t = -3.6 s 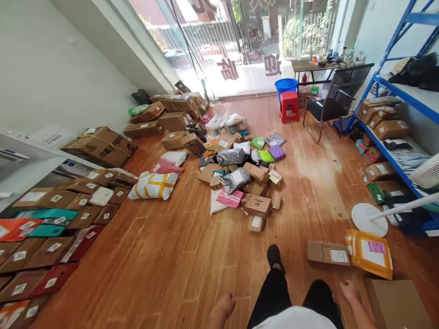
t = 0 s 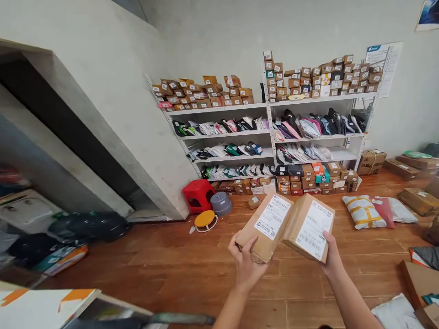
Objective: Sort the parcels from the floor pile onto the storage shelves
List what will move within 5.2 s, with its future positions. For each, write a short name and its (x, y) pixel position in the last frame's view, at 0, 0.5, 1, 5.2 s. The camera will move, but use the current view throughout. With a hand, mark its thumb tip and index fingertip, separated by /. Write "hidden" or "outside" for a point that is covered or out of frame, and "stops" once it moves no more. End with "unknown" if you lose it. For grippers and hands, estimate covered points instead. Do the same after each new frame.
long cardboard box with white label: (266, 227) (255, 191) (214, 175) hidden
squarish cardboard box with large white label: hidden (296, 191) (257, 157) hidden
left hand: (265, 252)/(254, 239) (250, 203)/(248, 193) (216, 179)/(209, 176) (341, 199)/(342, 201)

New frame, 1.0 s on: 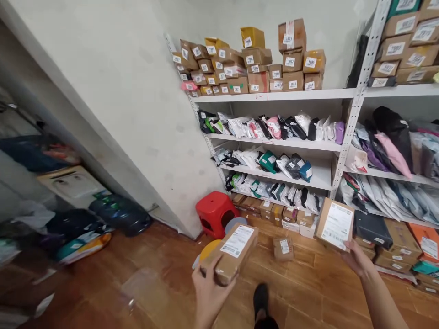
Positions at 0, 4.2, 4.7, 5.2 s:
left hand: (232, 271)/(220, 255) outside unknown

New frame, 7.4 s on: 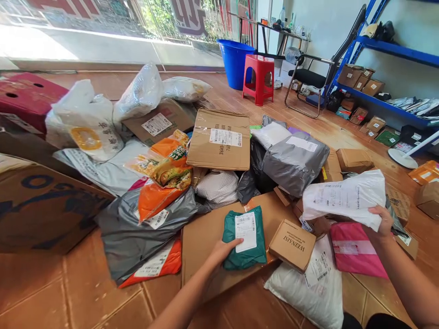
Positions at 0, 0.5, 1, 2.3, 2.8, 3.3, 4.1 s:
teal mailer with white label: (244, 238) (229, 251) (207, 271) (197, 266) (215, 263) (209, 266) (172, 289)
small white mailer: hidden (237, 263) (225, 314) (229, 295) (226, 309) (218, 311) (193, 325)
small black mailer with white label: (247, 187) (247, 187) (247, 187) hidden hidden hidden (221, 269)

